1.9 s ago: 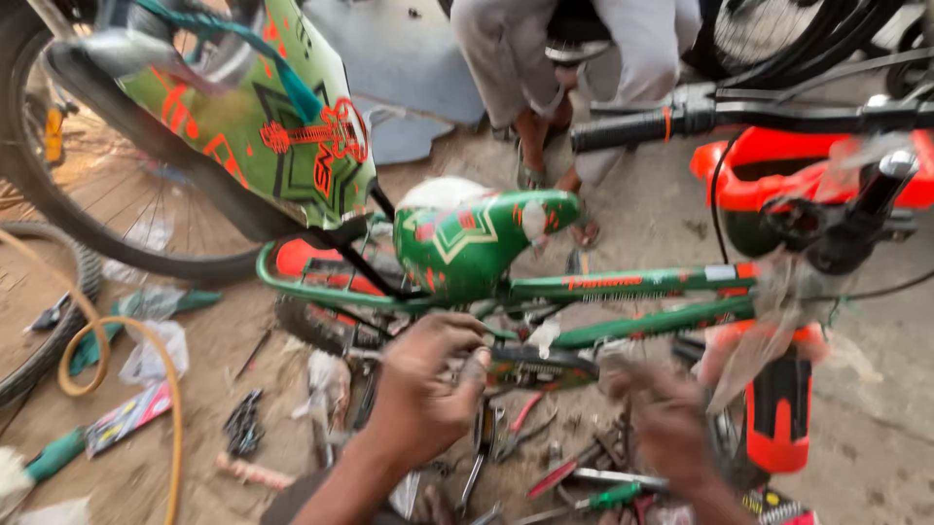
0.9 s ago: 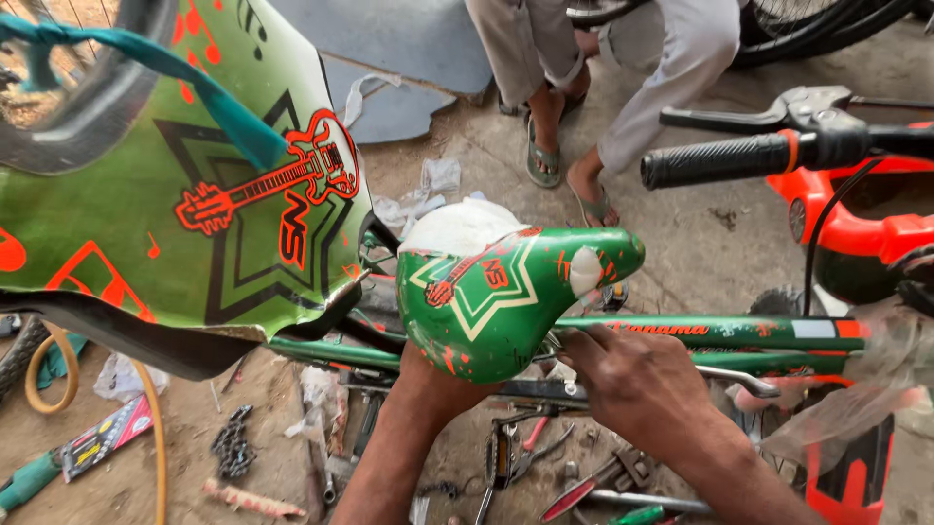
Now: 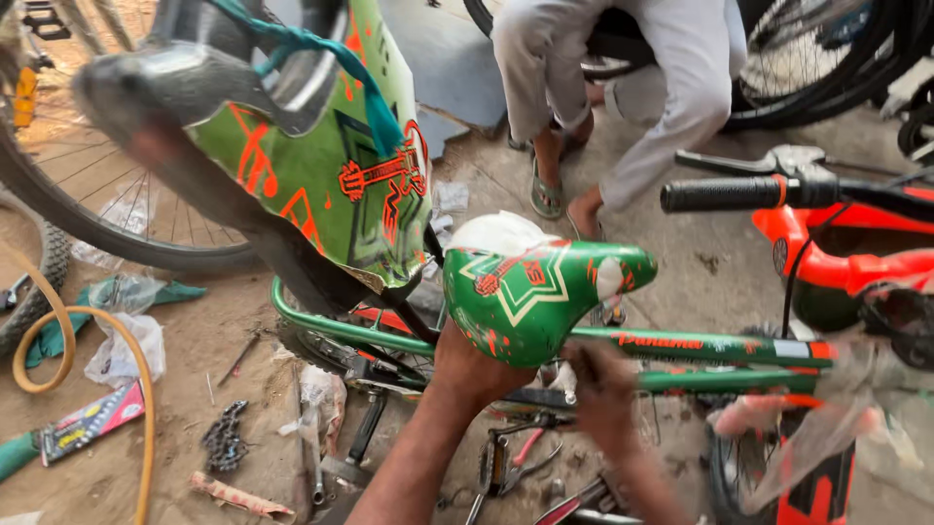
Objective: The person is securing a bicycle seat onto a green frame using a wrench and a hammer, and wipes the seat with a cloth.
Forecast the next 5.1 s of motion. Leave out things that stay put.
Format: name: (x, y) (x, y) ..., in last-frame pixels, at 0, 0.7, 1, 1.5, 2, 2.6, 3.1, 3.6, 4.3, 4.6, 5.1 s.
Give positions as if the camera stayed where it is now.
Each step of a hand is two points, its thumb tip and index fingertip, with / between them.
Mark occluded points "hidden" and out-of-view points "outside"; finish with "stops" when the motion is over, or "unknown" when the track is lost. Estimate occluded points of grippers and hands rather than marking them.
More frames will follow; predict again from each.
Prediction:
green children's bicycle with seat and backrest: (572, 338) (560, 330) (562, 324) (554, 326) (563, 333) (570, 327) (580, 350) (597, 357) (575, 334) (564, 327) (569, 335)
long steel wrench: (588, 376) (561, 382) (644, 354) (667, 333) (563, 384) (583, 370) (629, 261) (656, 201) (623, 401) (669, 349) (557, 410)
left hand: (541, 330)/(551, 288) (543, 332)/(546, 292) (534, 314)/(541, 268) (522, 333)/(528, 308) (536, 342)/(539, 308) (527, 337)/(535, 308) (553, 328)/(554, 300) (564, 332)/(567, 304) (541, 330)/(552, 299) (518, 347)/(530, 314) (542, 343)/(541, 309)
right hand: (565, 342)/(567, 340) (545, 346)/(539, 349) (576, 342)/(580, 334) (570, 327)/(578, 331) (552, 350)/(542, 358) (560, 350)/(559, 361) (607, 220)/(593, 219) (636, 185)/(620, 185) (604, 384)/(594, 364) (597, 355)/(576, 334) (542, 372)/(539, 380)

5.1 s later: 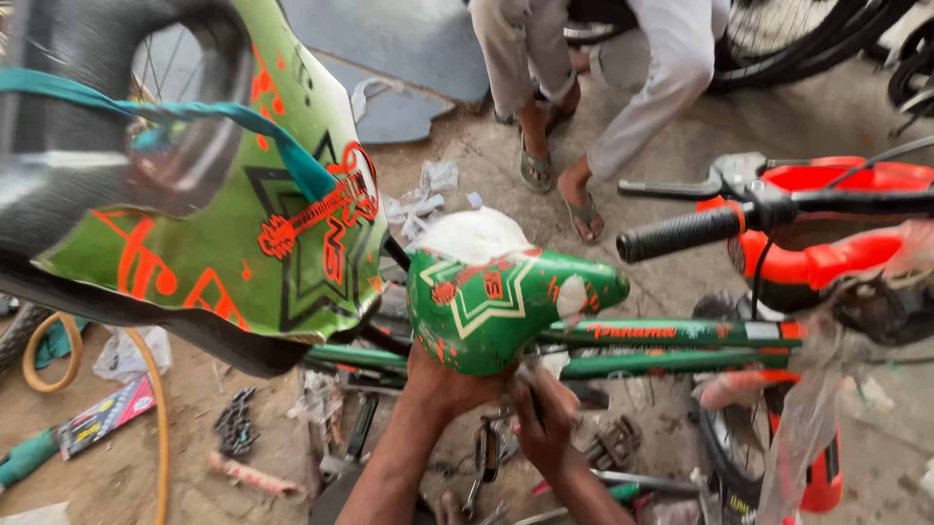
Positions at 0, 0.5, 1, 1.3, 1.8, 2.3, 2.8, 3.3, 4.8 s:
long steel wrench: (537, 405) (654, 362) (655, 348) (581, 365) (635, 356) (646, 337) (598, 387) (559, 379) (565, 383)
left hand: (520, 343)/(521, 309) (523, 342)/(527, 305) (517, 349)/(522, 314) (518, 334)/(523, 293) (509, 342)/(520, 306) (515, 333)/(528, 295) (516, 332)/(524, 280) (525, 333)/(524, 299) (525, 337)/(527, 287)
right hand: (523, 368)/(521, 376) (570, 370)/(562, 361) (563, 357)/(554, 350) (554, 339)/(556, 334) (552, 358)/(554, 356) (574, 353)/(576, 355) (554, 357)/(557, 350) (543, 352)/(540, 352) (548, 354)/(549, 347)

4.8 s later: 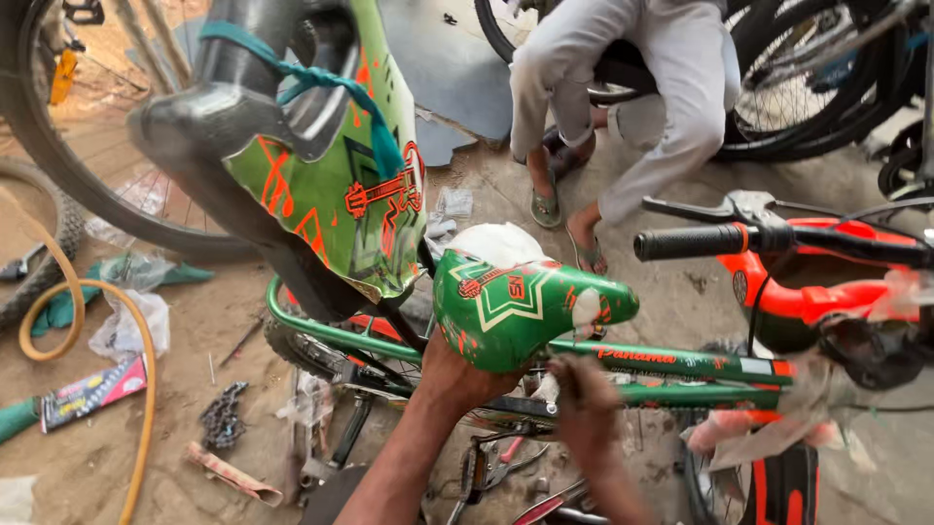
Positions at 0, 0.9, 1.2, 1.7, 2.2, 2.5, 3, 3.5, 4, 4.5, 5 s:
long steel wrench: (569, 388) (607, 392) (567, 399) (647, 375) (670, 352) (551, 387) (669, 367) (671, 361) (610, 404) (576, 375) (611, 386)
left hand: (533, 338)/(537, 290) (530, 353)/(538, 301) (538, 342)/(540, 301) (542, 333)/(544, 287) (512, 343)/(522, 316) (533, 358)/(533, 324) (529, 347)/(525, 311) (510, 346)/(518, 326) (513, 339)/(515, 316) (529, 326)/(522, 302) (535, 332)/(518, 309)
right hand: (553, 359)/(554, 352) (561, 373)/(569, 366) (554, 362)/(553, 362) (570, 358)/(580, 353) (563, 342)/(580, 349) (544, 351)/(537, 351) (568, 331)/(592, 341) (581, 346)/(596, 345) (563, 358)/(572, 359) (537, 332)/(535, 334) (559, 347)/(564, 353)

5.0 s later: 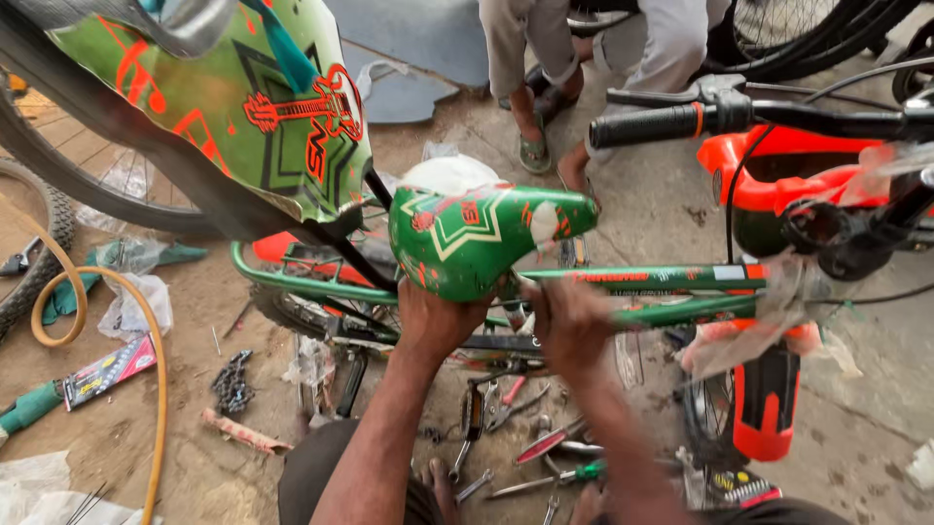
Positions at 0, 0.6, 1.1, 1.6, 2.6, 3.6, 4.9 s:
long steel wrench: (562, 314) (587, 308) (585, 340) (528, 334) (538, 513) stops
steel claw hammer: (591, 449) (591, 449) (591, 449) (591, 449) (630, 445) (546, 470) (501, 485)
left hand: (502, 277)/(484, 255) (496, 273)/(484, 255) (424, 289)/(449, 266) (328, 247)/(355, 235) (357, 231)/(360, 229) (395, 258)/(379, 256) (401, 265)/(384, 255)
right hand: (532, 294)/(539, 301) (526, 290)/(536, 293) (569, 330)/(568, 327) (523, 328)/(508, 329) (588, 439)/(592, 421) (531, 391)/(514, 392) (523, 342)/(506, 344)

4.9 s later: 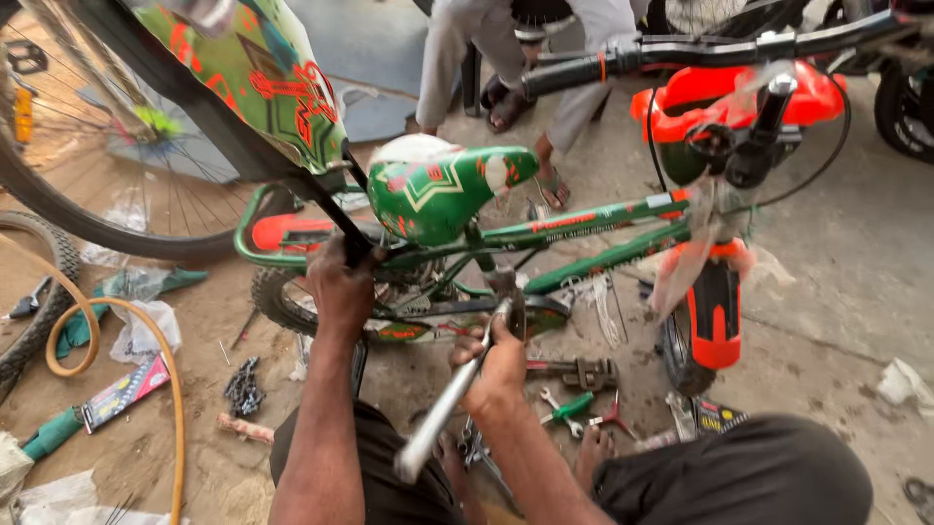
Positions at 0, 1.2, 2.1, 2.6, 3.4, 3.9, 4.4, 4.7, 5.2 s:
green children's bicycle with seat and backrest: (489, 245) (486, 243) (483, 236) (483, 230) (491, 221) (488, 221) (490, 221) (493, 231) (484, 229)
steel claw hammer: (460, 382) (483, 399) (569, 329) (544, 278) (565, 269) (593, 267) (598, 263) (578, 278) (592, 280)
left hand: (376, 245)/(360, 239) (362, 240)/(348, 236) (407, 236)/(408, 219) (402, 235)/(409, 225) (402, 226)/(415, 204) (400, 229)/(409, 215) (396, 229)/(407, 207) (401, 233)/(414, 209) (402, 241)/(414, 223)
right hand: (496, 305)/(481, 308) (494, 341)/(486, 344) (521, 334)/(553, 313) (477, 295)/(492, 257) (493, 285)/(507, 251) (499, 283)/(515, 246) (498, 290)/(510, 254) (506, 287)/(513, 256) (510, 310)/(534, 276)

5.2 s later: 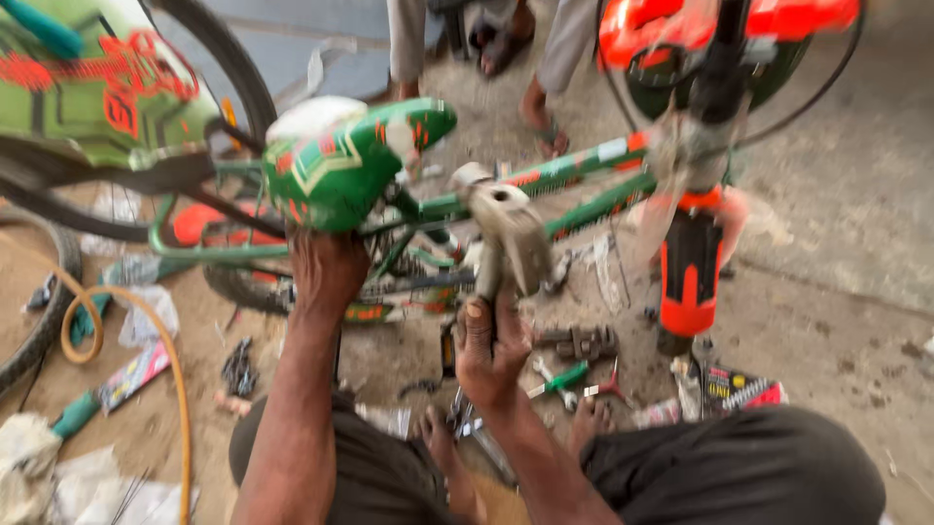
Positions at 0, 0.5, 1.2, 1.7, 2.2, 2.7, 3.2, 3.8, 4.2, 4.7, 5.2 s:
long steel wrench: (490, 452) (490, 452) (490, 452) (490, 452) (490, 452) (490, 452) (490, 452) (490, 452) (490, 452) (497, 440) (431, 286)
steel claw hammer: (487, 284) (440, 294) (484, 322) (501, 235) (493, 228) (462, 264) (496, 329) (566, 321) (549, 344) stops
left hand: (346, 233)/(356, 211) (346, 231)/(352, 213) (230, 245)/(239, 240) (183, 133)/(151, 154) (184, 146)/(141, 161) (190, 149)/(142, 165) (227, 190)/(164, 173) (390, 237)/(366, 204) (377, 227)/(369, 231) (394, 209)/(384, 203) (377, 224)/(372, 196)
right hand: (464, 303)/(490, 262) (447, 261)/(458, 226) (478, 293)/(485, 259) (482, 184)/(467, 177) (494, 243)/(484, 231) (466, 293)/(480, 254) (475, 363)/(476, 333) (565, 349)/(570, 336) (501, 400)/(493, 394) (493, 443)/(498, 434) (489, 307)/(489, 306)

